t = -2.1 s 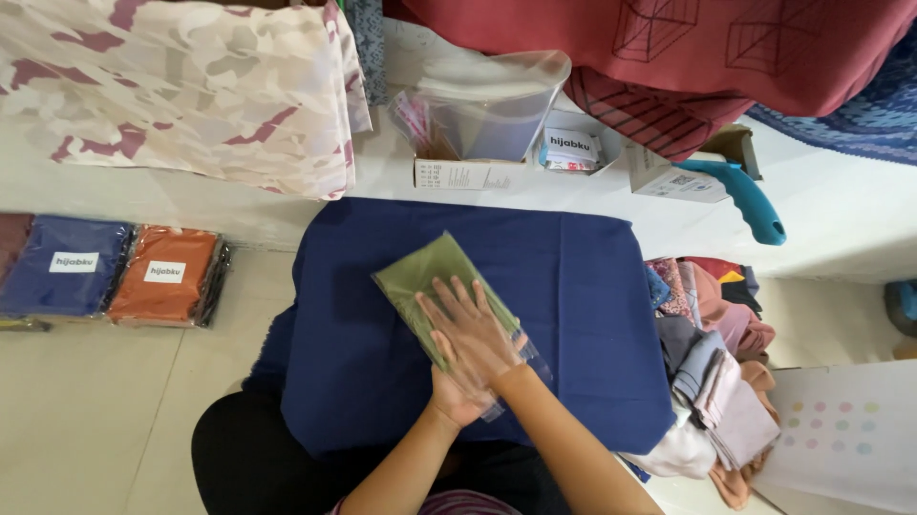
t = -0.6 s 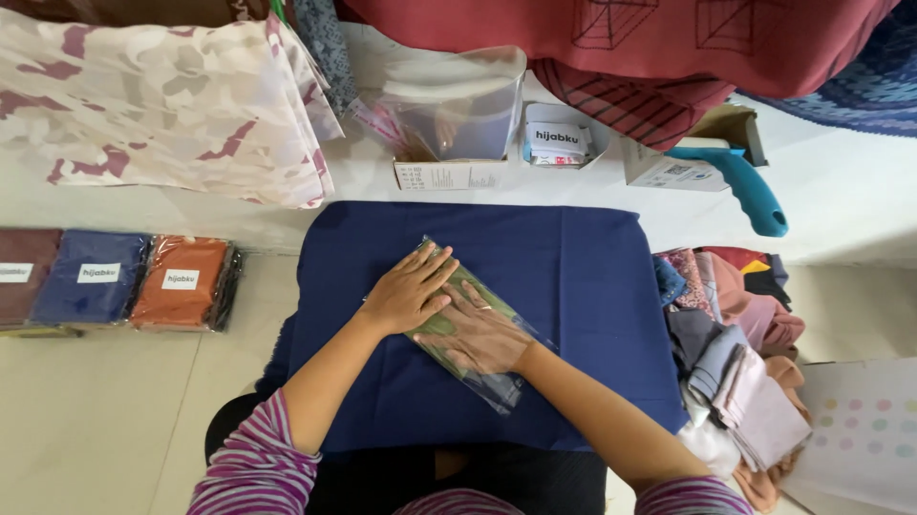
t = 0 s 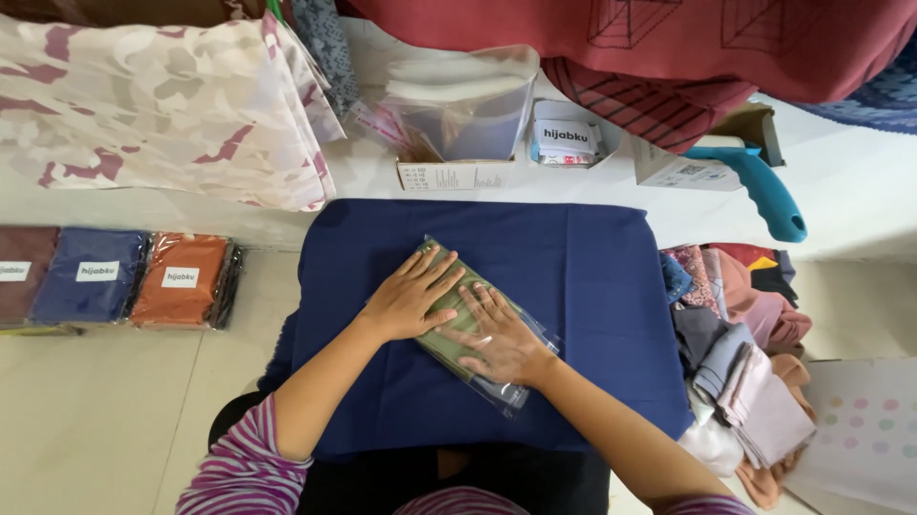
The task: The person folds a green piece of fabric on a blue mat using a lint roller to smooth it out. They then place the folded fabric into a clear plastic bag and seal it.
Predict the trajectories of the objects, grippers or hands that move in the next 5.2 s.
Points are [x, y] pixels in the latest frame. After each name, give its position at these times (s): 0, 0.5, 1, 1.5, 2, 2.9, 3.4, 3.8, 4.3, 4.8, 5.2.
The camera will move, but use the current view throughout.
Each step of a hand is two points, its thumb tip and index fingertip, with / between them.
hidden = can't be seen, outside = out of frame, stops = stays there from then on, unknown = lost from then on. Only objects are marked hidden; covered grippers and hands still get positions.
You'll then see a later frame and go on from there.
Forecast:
green fabric in clear plastic bag: [461, 322] [461, 324] [464, 314] [465, 308] [466, 308] [468, 318] [472, 288] [502, 252] [501, 259] [499, 275] [482, 240]
left hand: [454, 315]/[463, 270] [449, 308]/[464, 271] [449, 317]/[436, 277] [442, 309]/[432, 276] [444, 312]/[433, 275] [445, 310]/[433, 265] [471, 269]/[469, 244] [472, 238]/[464, 208] [458, 241]/[457, 225] [452, 240]/[449, 233] [439, 229]/[437, 224]
right hand: [461, 363]/[440, 327] [484, 382]/[456, 364] [558, 340]/[550, 335] [451, 308]/[454, 272] [451, 309]/[450, 273] [530, 318]/[527, 312] [513, 334]/[526, 317] [535, 243]/[548, 220] [535, 248]/[538, 219] [543, 242]/[545, 223] [545, 233]/[547, 218]

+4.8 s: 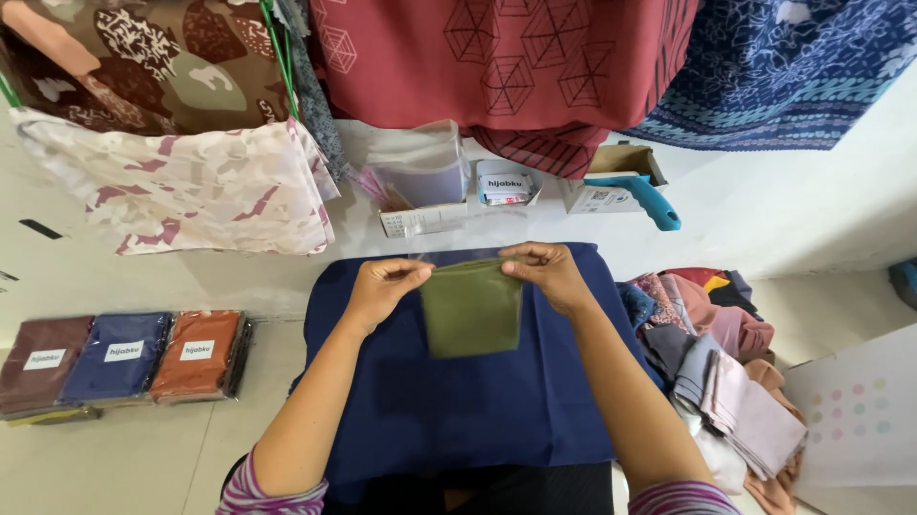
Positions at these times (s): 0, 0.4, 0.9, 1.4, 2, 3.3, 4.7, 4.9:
green fabric in clear plastic bag: [471, 298] [454, 269] [416, 280] [426, 333] [432, 338] stops
white hijabku label card: [504, 183] [504, 183] [504, 183] [504, 183] [504, 183] [496, 195] [450, 306] [452, 317]
left hand: [431, 271]/[430, 267] [420, 262]/[419, 260] [384, 258]/[381, 257] [481, 364]/[480, 360] [404, 344]/[397, 311] [421, 340]/[399, 311] [451, 323]/[448, 324] [452, 330]/[449, 332]
right hand: [502, 268]/[503, 255] [501, 259]/[501, 249] [462, 250]/[463, 240] [474, 300]/[471, 295] [406, 342]/[404, 312] [497, 209]/[494, 198] [446, 316]/[448, 319] [452, 330]/[462, 309]

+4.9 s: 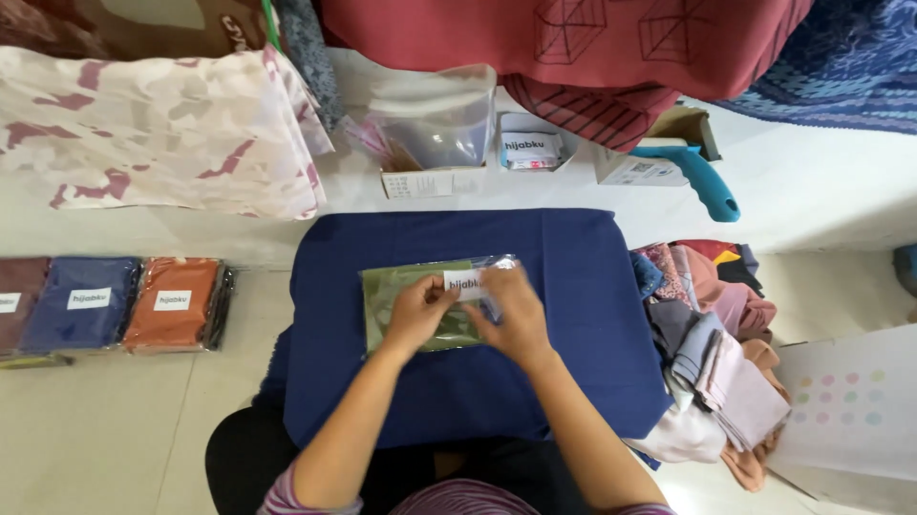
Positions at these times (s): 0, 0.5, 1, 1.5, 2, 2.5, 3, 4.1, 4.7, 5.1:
white hijabku label card: [467, 285] [541, 296] [575, 309] [496, 288] [473, 297] [473, 291] [465, 290] [435, 303] [421, 295] [418, 294]
left hand: [461, 293]/[456, 293] [485, 283]/[486, 276] [505, 279]/[504, 276] [507, 265]/[508, 269] [426, 268]/[430, 250] [455, 310]/[453, 301] [476, 318]/[471, 316] [392, 301]/[386, 272] [411, 304]/[399, 270] [410, 305]/[400, 270]
right hand: [467, 299]/[480, 276] [543, 299]/[544, 299] [576, 315]/[574, 313] [500, 290]/[501, 292] [481, 300]/[482, 295] [476, 294]/[484, 289] [479, 293]/[478, 291] [455, 299]/[454, 293] [458, 293]/[445, 289] [456, 289]/[439, 284]

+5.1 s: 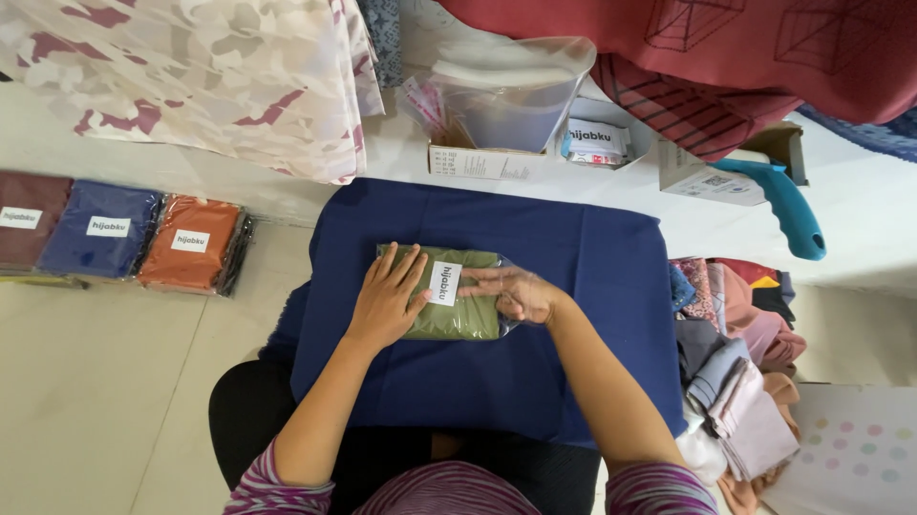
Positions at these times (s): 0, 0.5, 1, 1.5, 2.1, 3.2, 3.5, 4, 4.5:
green fabric in clear plastic bag: [450, 293] [451, 292] [450, 293] [449, 293] [449, 293] [466, 296] stops
left hand: [432, 292]/[427, 254] [432, 290]/[429, 254] [433, 289]/[428, 253] [433, 291]/[429, 255] [433, 290]/[428, 254] [440, 298]/[440, 263] stops
right hand: [483, 283]/[465, 274] [486, 283]/[459, 273] [489, 284]/[468, 275] [487, 280]/[464, 276] [481, 283]/[458, 280] [539, 322]/[550, 318] [459, 297]/[459, 267] [450, 298]/[455, 262] [459, 295]/[461, 263]

